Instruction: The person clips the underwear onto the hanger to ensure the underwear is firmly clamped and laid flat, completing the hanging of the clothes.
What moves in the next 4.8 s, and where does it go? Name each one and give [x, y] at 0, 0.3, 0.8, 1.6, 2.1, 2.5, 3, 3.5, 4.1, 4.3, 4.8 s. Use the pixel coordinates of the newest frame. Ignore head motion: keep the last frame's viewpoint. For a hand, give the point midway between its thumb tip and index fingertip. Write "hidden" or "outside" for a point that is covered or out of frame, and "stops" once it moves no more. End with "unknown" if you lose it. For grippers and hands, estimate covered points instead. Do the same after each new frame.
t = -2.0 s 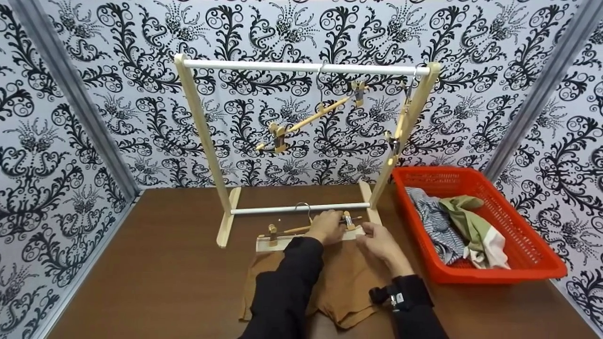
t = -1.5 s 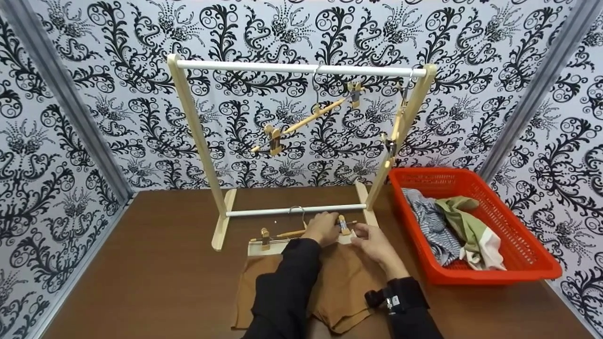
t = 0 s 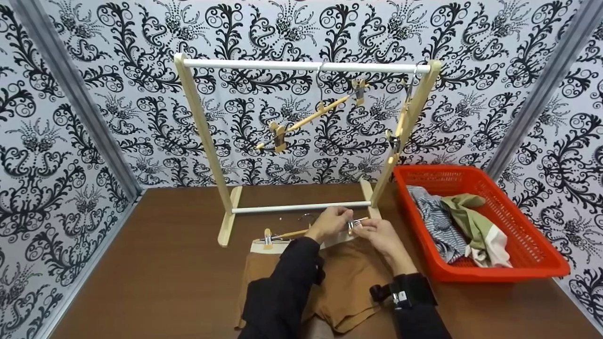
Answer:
brown underwear: [335, 281] [336, 280] [337, 280] [336, 281] [336, 283] [335, 281] [334, 280] [330, 280] [320, 283] stops
left hand: [355, 218] [352, 220] [350, 213] [350, 209] [351, 212] [352, 214] [353, 218] [345, 224] [311, 234] [307, 242] [308, 243]
right hand: [357, 231] [357, 233] [359, 228] [360, 231] [362, 228] [364, 225] [365, 226] [367, 224] [352, 232] [347, 237] [345, 241]

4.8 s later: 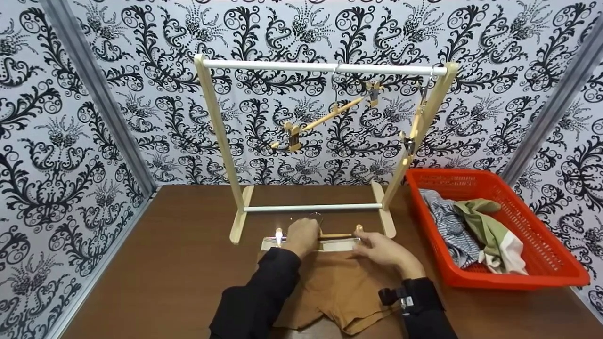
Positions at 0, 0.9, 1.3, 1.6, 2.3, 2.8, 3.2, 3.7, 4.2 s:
brown underwear: [328, 282] [328, 281] [327, 263] [328, 258] [317, 255] [305, 253] [282, 247] [269, 261] [251, 232]
wooden clip hanger: [324, 236] [320, 230] [324, 209] [324, 206] [312, 206] [302, 210] [287, 208] [267, 174] [248, 142]
left hand: [318, 243] [314, 237] [319, 212] [318, 205] [307, 199] [288, 194] [277, 185] [254, 148] [235, 118]
right hand: [355, 243] [373, 227] [363, 220] [355, 226] [330, 235] [318, 242] [294, 239] [268, 207] [251, 174]

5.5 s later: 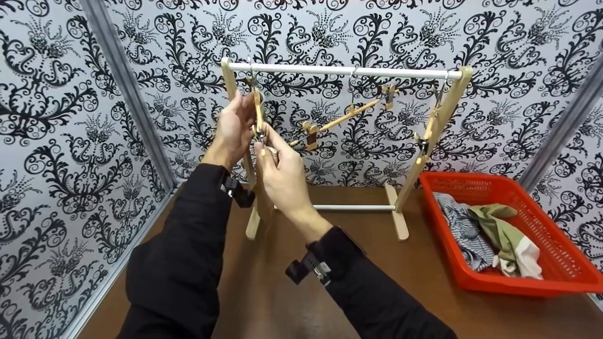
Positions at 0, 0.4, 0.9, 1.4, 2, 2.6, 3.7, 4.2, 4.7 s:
brown underwear: [263, 196] [261, 192] [259, 193] [258, 193] [258, 159] [253, 154] stops
left hand: [249, 95] [249, 97] [249, 104] [250, 105] [234, 123] [248, 173] [487, 264] [489, 267] [489, 247]
right hand: [261, 136] [262, 135] [258, 131] [255, 139] [263, 170] [326, 206] unknown

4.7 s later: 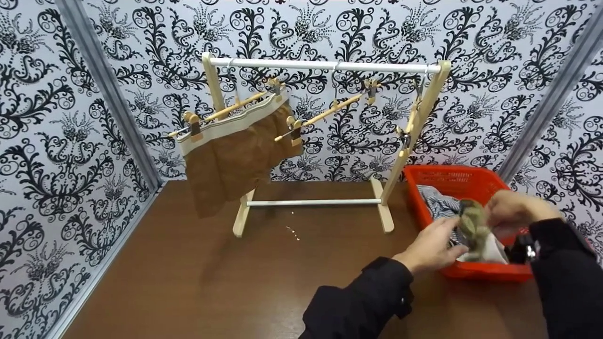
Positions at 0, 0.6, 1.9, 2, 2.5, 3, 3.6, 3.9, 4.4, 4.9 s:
green underwear with white waistband: [475, 229] [438, 186] [315, 221] [317, 229] [332, 239] [342, 237] [344, 235] [344, 235] [333, 233] [326, 239]
left hand: [469, 236] [436, 201] [298, 194] [293, 202] [301, 234] [299, 239] [288, 237] [291, 238] [278, 223] [268, 209]
right hand: [483, 227] [446, 164] [349, 224] [352, 223] [362, 212] [373, 205] [387, 201] stops

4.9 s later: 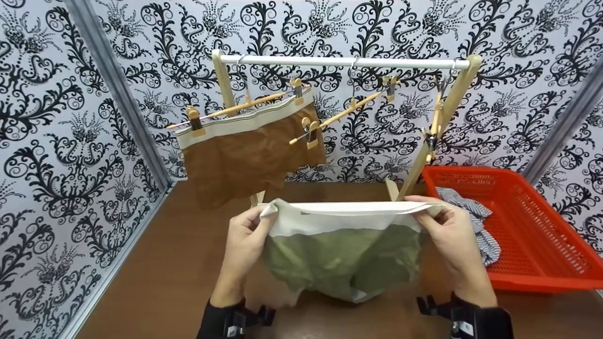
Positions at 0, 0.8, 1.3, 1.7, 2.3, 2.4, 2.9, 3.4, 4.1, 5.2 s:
green underwear with white waistband: [343, 248] [343, 270] [336, 270] [336, 273] [335, 274] [335, 274] [335, 274] [335, 276] [339, 280] [376, 285]
left hand: [281, 214] [281, 224] [281, 229] [280, 233] [274, 219] [276, 217] [305, 244] [312, 277] [315, 284] [330, 261]
right hand: [412, 208] [413, 221] [393, 231] [391, 232] [392, 220] [389, 220] [364, 249] [361, 277] [367, 282] [401, 221]

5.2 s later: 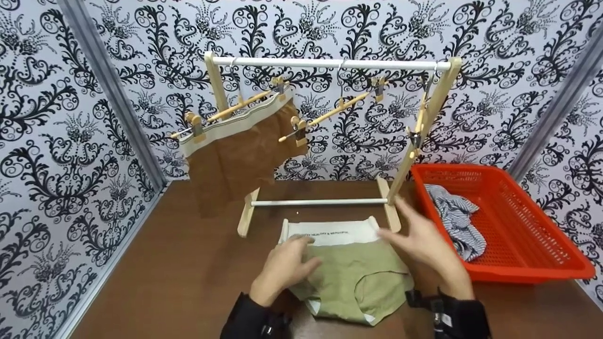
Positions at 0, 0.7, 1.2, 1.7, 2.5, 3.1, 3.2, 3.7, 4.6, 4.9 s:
wooden clip hanger: [420, 120] [420, 120] [420, 120] [420, 120] [422, 118] [423, 113] [421, 114] [418, 113] [394, 155] [391, 178]
left hand: [321, 256] [369, 181] [386, 147] [405, 122] [425, 116] [428, 108] [427, 108] [423, 107] [404, 165] [396, 180]
right hand: [389, 217] [420, 152] [413, 142] [418, 144] [427, 145] [426, 145] [426, 146] [420, 150] [414, 206] [407, 214]

